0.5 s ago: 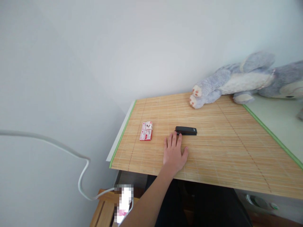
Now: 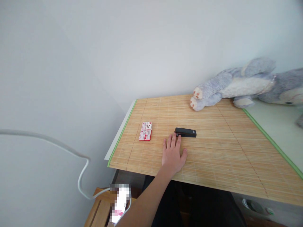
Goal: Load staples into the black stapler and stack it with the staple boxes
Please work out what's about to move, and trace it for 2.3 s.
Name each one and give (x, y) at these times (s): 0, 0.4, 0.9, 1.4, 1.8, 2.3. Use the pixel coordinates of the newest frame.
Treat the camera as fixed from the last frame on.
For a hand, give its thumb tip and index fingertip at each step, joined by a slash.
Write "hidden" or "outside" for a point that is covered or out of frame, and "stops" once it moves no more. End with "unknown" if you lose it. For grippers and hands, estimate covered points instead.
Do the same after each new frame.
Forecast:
black stapler: (186, 132) (186, 132) (185, 132) (193, 133) stops
red and white staple box: (147, 135) (147, 135) (147, 135) (147, 135) (147, 135) (156, 141)
left hand: (186, 150)/(181, 136) (185, 149)/(181, 135) (185, 149)/(180, 135) (182, 149)/(180, 134) (176, 146)/(175, 134) (155, 145)/(157, 140)

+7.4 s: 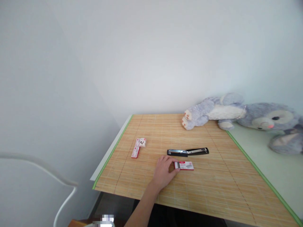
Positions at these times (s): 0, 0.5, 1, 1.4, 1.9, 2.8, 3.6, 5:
black stapler: (187, 152) (187, 152) (187, 152) (187, 152) (187, 152) (187, 152) (187, 152) (181, 156)
left hand: (180, 170)/(179, 163) (181, 171)/(179, 163) (179, 170)/(179, 163) (178, 170)/(178, 163) (176, 171)/(177, 163) (175, 171)/(177, 164) (171, 159)/(169, 151) (172, 161)/(172, 154)

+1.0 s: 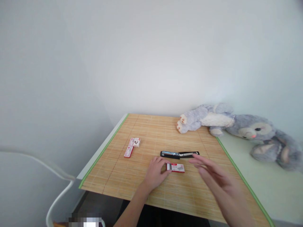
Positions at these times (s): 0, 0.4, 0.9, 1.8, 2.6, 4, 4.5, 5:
black stapler: (179, 154) (179, 154) (179, 154) (179, 154) (179, 154) (174, 158) (171, 157) (171, 156)
left hand: (171, 171)/(171, 165) (170, 171)/(171, 164) (168, 172)/(170, 165) (167, 172)/(169, 165) (164, 161)/(162, 152) (165, 163)/(165, 156) stops
right hand: (192, 170)/(191, 158) (180, 172)/(176, 165) (182, 173)/(178, 163) (183, 166)/(182, 169) (173, 171)/(169, 168) (179, 157)/(177, 153) (178, 155)/(177, 152) (172, 159)/(172, 157)

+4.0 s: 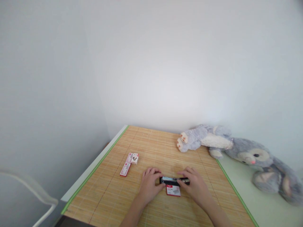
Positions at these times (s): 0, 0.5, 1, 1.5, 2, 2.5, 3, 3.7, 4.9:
black stapler: (174, 181) (172, 180) (171, 179) (185, 183) (180, 185) (179, 183) stops
red and white staple box: (173, 190) (173, 190) (173, 190) (180, 198) (173, 186) (176, 187) (177, 194) stops
red and white staple box: (125, 169) (125, 169) (125, 169) (125, 169) (125, 169) (125, 169) (133, 173) (172, 185) (175, 191)
red and white staple box: (129, 158) (129, 158) (129, 158) (129, 158) (129, 158) (129, 158) (129, 158) (129, 158) (146, 176)
left hand: (165, 186)/(166, 178) (165, 187)/(166, 177) (163, 186)/(165, 175) (179, 212)/(184, 191) (170, 198)/(173, 179) (172, 196)/(170, 172) (137, 173)/(134, 168) (173, 200)/(171, 174) (146, 183)/(147, 169)
right hand: (180, 181)/(178, 176) (180, 178)/(179, 174) (173, 182)/(173, 180) (186, 186)/(186, 179) (181, 187)/(179, 181) stops

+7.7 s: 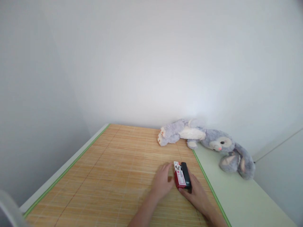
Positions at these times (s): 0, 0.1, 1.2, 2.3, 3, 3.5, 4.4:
black stapler: (186, 175) (186, 175) (179, 174) stops
left hand: (175, 178)/(173, 164) (175, 185)/(175, 166) (141, 179)/(141, 166) (141, 179)/(139, 164) (141, 179)/(139, 164) unknown
right hand: (181, 188)/(184, 169) (181, 189)/(185, 169) (160, 201)/(159, 182) unknown

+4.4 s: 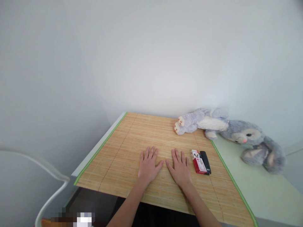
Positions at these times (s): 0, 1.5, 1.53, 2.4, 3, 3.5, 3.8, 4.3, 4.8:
black stapler: (205, 163) (205, 163) (205, 163) (166, 159) (175, 160) (175, 160) (175, 161) (175, 162) (165, 158)
red and white staple box: (200, 171) (200, 171) (200, 171) (160, 168) (156, 163) (156, 163) (156, 163) (156, 162) (166, 174)
red and white staple box: (200, 168) (200, 168) (200, 168) (160, 166) (147, 157) (142, 154) (141, 145) stops
red and white staple box: (201, 165) (201, 165) (201, 165) (160, 162) (147, 154) (138, 169) (137, 167) (135, 163) (135, 163)
small white box with a black picture: (196, 154) (196, 154) (196, 154) (161, 152) (168, 149) stops
left hand: (161, 162)/(159, 149) (165, 159)/(163, 148) (167, 159)/(165, 149) (159, 156)/(159, 147) (150, 156)/(148, 144) (139, 168)/(144, 162) (141, 161)/(146, 154) (160, 163)/(157, 155) (164, 173)/(163, 163)
right hand: (168, 161)/(173, 150) (204, 153)/(208, 145) (207, 154)/(210, 147) (166, 157)/(166, 151) (173, 158)/(176, 154) (173, 158)/(176, 154) (173, 159)/(176, 154) (174, 159)/(176, 152) (160, 160)/(161, 155)

